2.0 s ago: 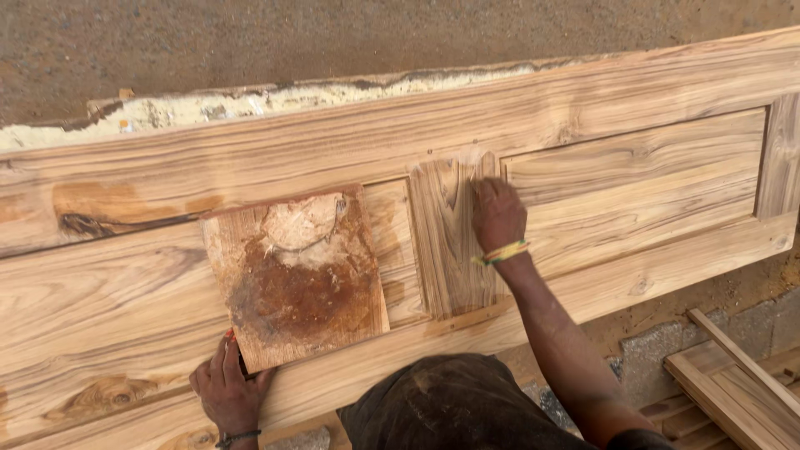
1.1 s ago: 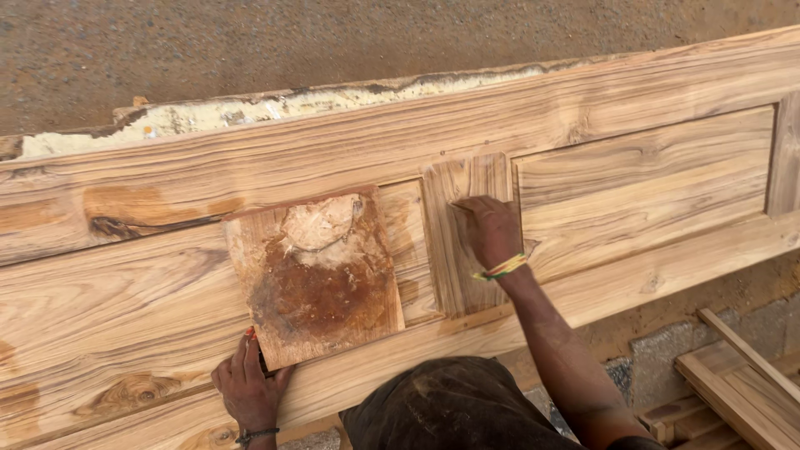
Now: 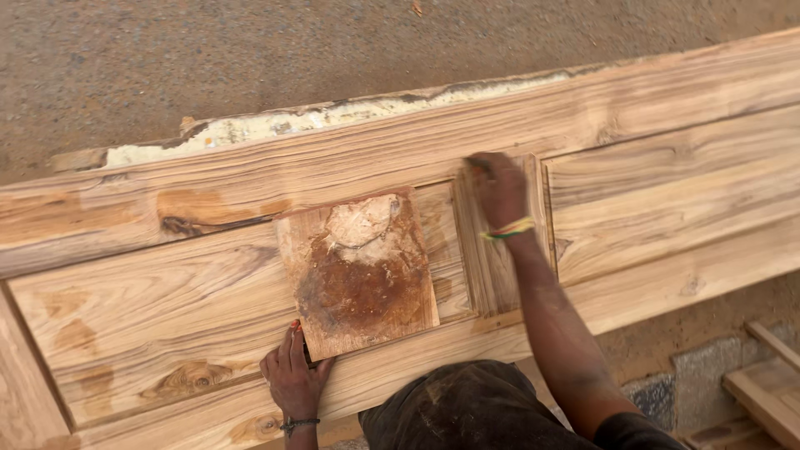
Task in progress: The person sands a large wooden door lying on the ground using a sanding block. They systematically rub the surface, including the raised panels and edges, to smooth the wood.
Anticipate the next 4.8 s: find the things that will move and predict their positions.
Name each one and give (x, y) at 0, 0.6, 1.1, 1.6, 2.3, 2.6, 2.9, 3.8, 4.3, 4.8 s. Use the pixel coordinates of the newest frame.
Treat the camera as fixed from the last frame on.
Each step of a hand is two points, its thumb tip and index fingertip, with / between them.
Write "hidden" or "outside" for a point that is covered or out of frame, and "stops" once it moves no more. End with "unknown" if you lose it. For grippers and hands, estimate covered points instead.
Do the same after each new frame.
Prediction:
small putty scraper: (474, 165) (491, 179) (524, 161) (559, 133) (445, 150) (470, 191) (491, 188) (608, 164) (537, 177) (614, 126)
left hand: (335, 355)/(297, 329) (337, 355)/(299, 329) (334, 357)/(300, 331) (337, 357)/(300, 330) (332, 362)/(295, 332) (334, 354)/(296, 331) (341, 359)/(309, 330) (351, 348)/(318, 323) (339, 353)/(309, 329) (335, 350)/(303, 326)
right hand: (477, 166)/(474, 158) (506, 180)/(492, 172) (530, 168)/(520, 159) (566, 132)/(564, 132) (449, 156)/(442, 152) (480, 193)/(470, 190) (492, 187)/(483, 187) (615, 160)/(599, 161) (545, 183)/(539, 178) (616, 121)/(614, 124)

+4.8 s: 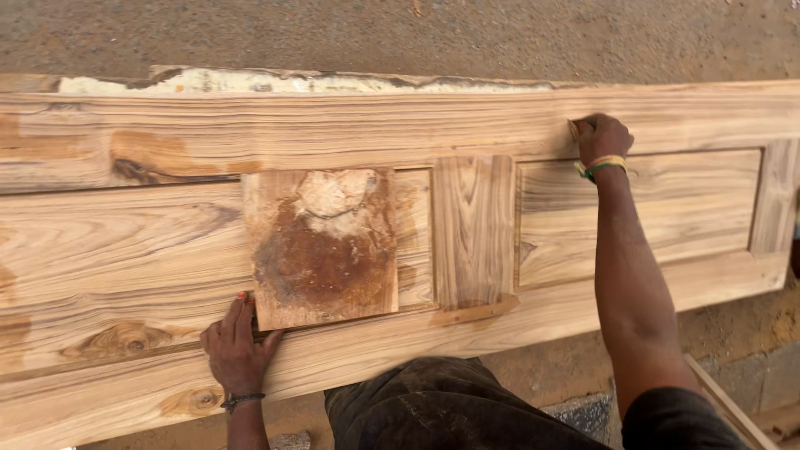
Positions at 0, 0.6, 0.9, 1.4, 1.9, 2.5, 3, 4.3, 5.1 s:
square wooden board with putty: (321, 247) (321, 247) (321, 247) (321, 247) (321, 247) (321, 247) (321, 247) (264, 270) (279, 239)
small putty scraper: (576, 129) (458, 186) (490, 126) (436, 170) (330, 209) (347, 214) (352, 223) (618, 161) (599, 107)
left hand: (283, 331)/(250, 302) (273, 329)/(240, 297) (273, 327)/(237, 298) (273, 318)/(234, 289) (268, 319)/(230, 286) (266, 316)/(226, 286) (268, 312)/(229, 283) (296, 323)/(239, 327) (293, 294)/(227, 299)
right hand: (578, 124)/(576, 127) (470, 182)/(465, 179) (493, 125)/(491, 123) (438, 176)/(431, 167) (342, 212)/(321, 205) (352, 214)/(344, 211) (363, 221)/(354, 216) (627, 164)/(619, 151) (604, 107)/(598, 105)

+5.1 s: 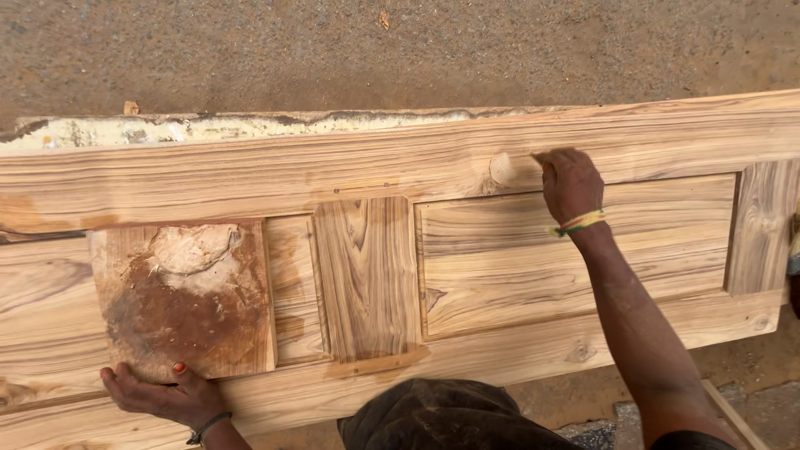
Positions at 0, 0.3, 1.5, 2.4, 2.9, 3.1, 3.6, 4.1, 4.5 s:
square wooden board with putty: (184, 299) (186, 295) (205, 298) (233, 276) (229, 296) (225, 304) (222, 297) (211, 303) (217, 298)
small putty scraper: (541, 160) (505, 161) (533, 169) (571, 155) (494, 117) (485, 124) (526, 122) (509, 180) (538, 183)
left hand: (176, 363)/(121, 361) (178, 360)/(124, 359) (212, 355)/(164, 360) (246, 345)/(208, 347) (237, 360)/(201, 363) (229, 361)/(195, 366) (226, 358)/(191, 363) (222, 365)/(188, 368) (219, 359)/(190, 367)
right hand: (546, 161)/(541, 157) (510, 156)/(510, 154) (540, 174)/(526, 168) (581, 159)/(566, 158) (501, 111)/(490, 114) (489, 119)/(481, 124) (534, 132)/(524, 124) (527, 200)/(508, 185) (545, 183)/(536, 182)

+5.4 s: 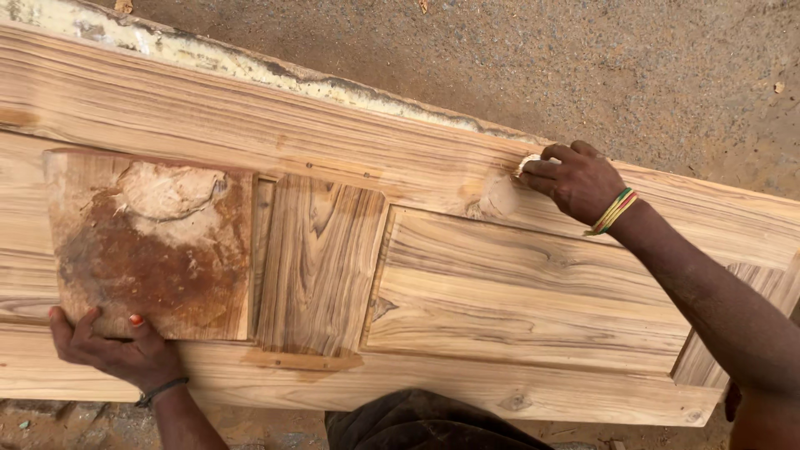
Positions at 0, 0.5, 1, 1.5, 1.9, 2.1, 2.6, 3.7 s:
square wooden board with putty: (152, 245) (152, 244) (137, 240) (165, 229) (124, 251) (125, 256) (137, 240) (152, 229)
small putty scraper: (528, 166) (489, 183) (526, 219) (476, 193) (521, 216) (536, 212) (509, 210) (469, 199)
left hand: (129, 319)/(96, 316) (126, 318)/(73, 301) (115, 322)/(71, 312) (142, 303)/(96, 287) (108, 320)/(54, 314) (108, 324)/(55, 321) (130, 313)/(70, 317) (142, 297)/(52, 293)
right hand: (543, 186)/(525, 180) (508, 191)/(491, 183) (540, 234)/(524, 225) (490, 198)/(476, 193) (530, 223)/(517, 214) (541, 218)/(534, 207) (509, 220)/(513, 207) (465, 217)/(462, 198)

